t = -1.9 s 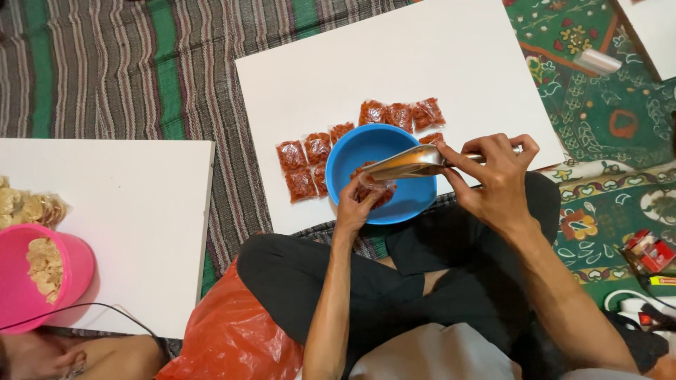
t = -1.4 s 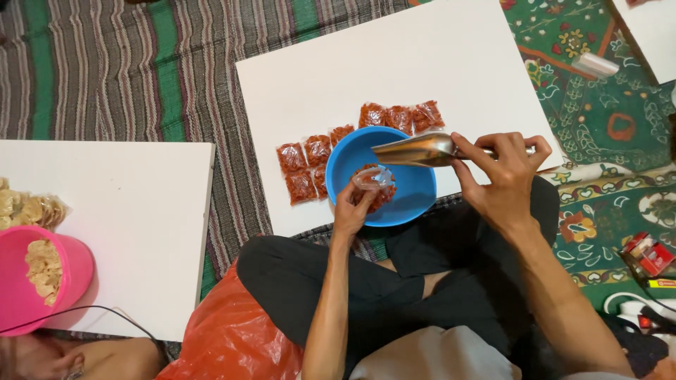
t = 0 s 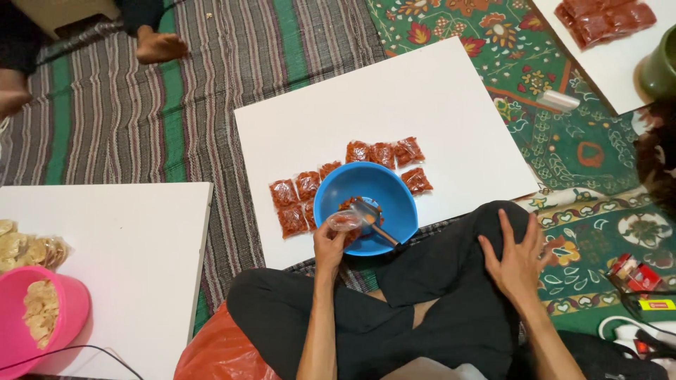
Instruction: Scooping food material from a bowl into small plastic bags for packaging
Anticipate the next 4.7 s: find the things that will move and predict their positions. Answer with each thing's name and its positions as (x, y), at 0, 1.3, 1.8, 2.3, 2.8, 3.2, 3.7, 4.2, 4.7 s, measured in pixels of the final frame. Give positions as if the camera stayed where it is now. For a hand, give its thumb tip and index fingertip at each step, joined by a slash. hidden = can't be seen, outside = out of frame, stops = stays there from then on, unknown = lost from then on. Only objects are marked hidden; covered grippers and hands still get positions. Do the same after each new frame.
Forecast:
small clear bag of red snacks: (344, 226) (345, 215) (343, 209) (347, 214) (352, 219) (360, 216) (360, 211) (352, 207) (351, 210)
left hand: (356, 222)/(350, 218) (343, 214)/(342, 206) (342, 208)/(340, 202) (353, 212)/(352, 207) (354, 224)/(352, 207) (356, 214)/(364, 213) (378, 236)/(369, 206) (376, 226)/(362, 198) (371, 226)/(356, 198)

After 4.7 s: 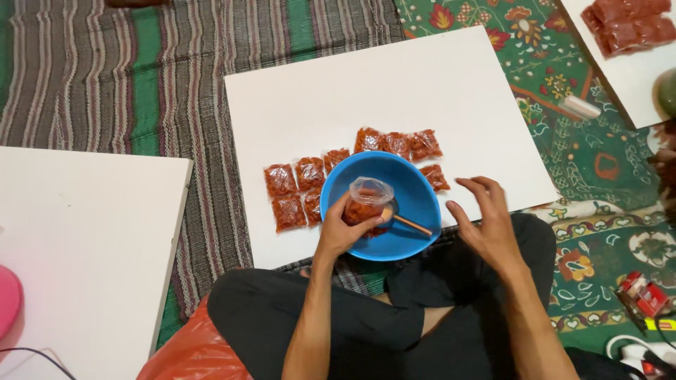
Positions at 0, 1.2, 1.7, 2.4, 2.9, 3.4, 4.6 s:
metal scoop: (395, 216) (395, 216) (395, 216) (395, 216) (395, 216) (388, 209) (377, 208)
small clear bag of red snacks: (365, 204) (375, 200) (377, 199) (363, 194) (361, 190) (356, 198) (327, 185)
left hand: (388, 224)/(371, 191) (390, 220)/(378, 192) (391, 218)/(379, 191) (388, 213)/(368, 190) (389, 216)/(367, 181) (380, 215)/(355, 181) (354, 201)/(325, 176)
right hand: (448, 206)/(456, 180) (533, 244)/(558, 219) (522, 246)/(536, 220) (468, 257)/(465, 231) (469, 255)/(466, 234) (400, 208)/(405, 192) (387, 200)/(393, 192)

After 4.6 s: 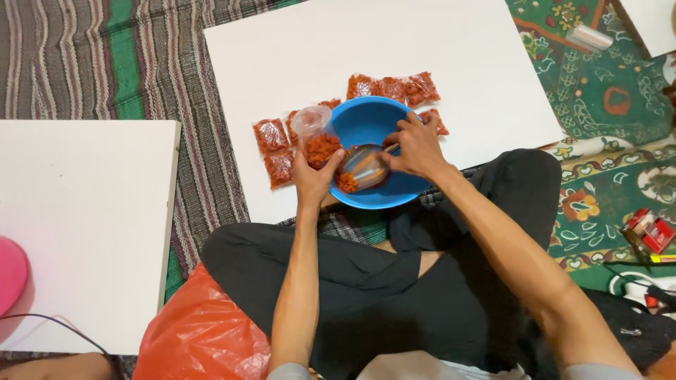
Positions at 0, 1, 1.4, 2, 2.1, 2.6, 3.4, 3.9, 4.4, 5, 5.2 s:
metal scoop: (372, 164) (422, 90) (386, 108) (393, 156) (392, 154) (394, 170) stops
small clear bag of red snacks: (318, 140) (354, 153) (353, 153) (345, 151) (343, 150) (362, 163) (368, 171) (367, 174) (365, 174) (370, 186) (354, 170)
left hand: (347, 155)/(316, 131) (368, 173)/(356, 139) (371, 173)/(358, 137) (366, 169)/(353, 144) (367, 170)/(352, 148) (377, 192)/(372, 170) (375, 178)/(372, 167) (379, 180)/(366, 182) (372, 175)/(384, 165) (373, 195)/(374, 187) (359, 176)/(366, 169)
right hand: (383, 155)/(388, 146) (460, 65)/(470, 59) (426, 75)/(436, 74) (408, 165)/(415, 145) (409, 173)/(414, 149) (356, 176)/(356, 160) (356, 156)/(354, 149) (355, 145)/(355, 143) (322, 166)/(283, 41) (385, 153)/(384, 149) (375, 180)/(377, 108)

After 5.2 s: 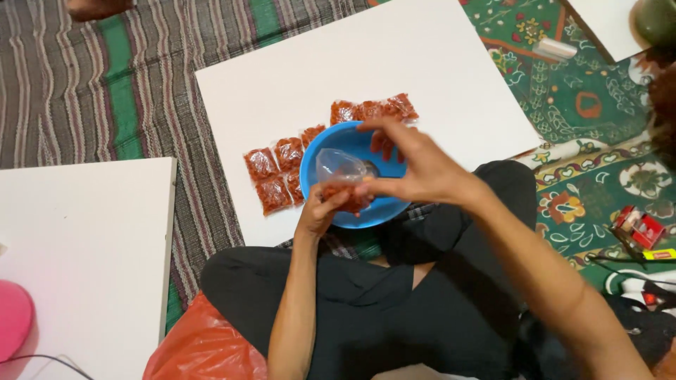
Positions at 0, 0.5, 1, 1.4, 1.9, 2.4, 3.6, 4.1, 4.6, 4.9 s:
left hand: (349, 190)/(355, 184) (347, 188)/(358, 174) (338, 187)/(364, 183) (333, 186)/(349, 196) (357, 208)/(361, 185) (360, 215)/(351, 174) (363, 215)/(355, 199) (365, 215)/(339, 148) (361, 202)/(339, 150) (357, 204)/(357, 170)
right hand: (360, 191)/(355, 125) (387, 133)/(390, 119) (408, 114)/(411, 113) (343, 214)/(344, 186) (350, 205)/(356, 155) (351, 204)/(346, 171) (358, 209)/(347, 176) (360, 217)/(352, 190) (367, 210)/(354, 170) (364, 202)/(350, 171)

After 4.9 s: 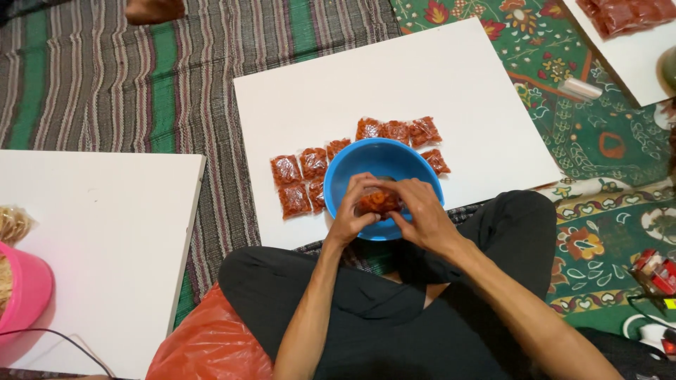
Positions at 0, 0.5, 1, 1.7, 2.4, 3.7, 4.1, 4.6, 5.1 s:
small clear bag of red snacks: (378, 199) (381, 199) (382, 194) (384, 187) (386, 189) (382, 182) (446, 139) (461, 172) (453, 163)
left hand: (381, 219)/(384, 186) (386, 217)/(379, 172) (385, 211)/(384, 182) (387, 207)/(373, 174) (385, 211)/(376, 179) (382, 200)/(375, 177) (371, 193)/(363, 173) (356, 201)/(352, 186) (290, 238)/(277, 225)
right hand: (389, 217)/(378, 185) (395, 219)/(391, 188) (392, 211)/(396, 182) (388, 201)/(399, 180) (385, 200)/(393, 190) (387, 191)/(392, 193) (442, 146)/(445, 144) (460, 175)/(466, 171) (475, 172)/(477, 161)

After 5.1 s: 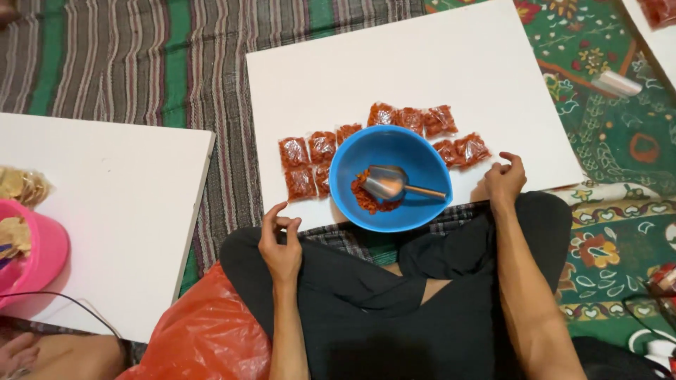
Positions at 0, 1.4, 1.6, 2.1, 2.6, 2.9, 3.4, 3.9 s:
left hand: (298, 218)/(286, 204) (227, 256)/(215, 254) (240, 269)/(224, 269) (236, 281)/(217, 285) (215, 246)/(203, 234) (299, 189)/(287, 185) (316, 190)/(314, 181) (347, 211)/(346, 220)
right hand: (497, 166)/(500, 155) (495, 171)/(495, 160) (495, 170)/(495, 159) (497, 172)/(497, 161) (495, 180)/(495, 170) (494, 177)/(494, 167) (492, 205)/(489, 196) (524, 252)/(547, 225)

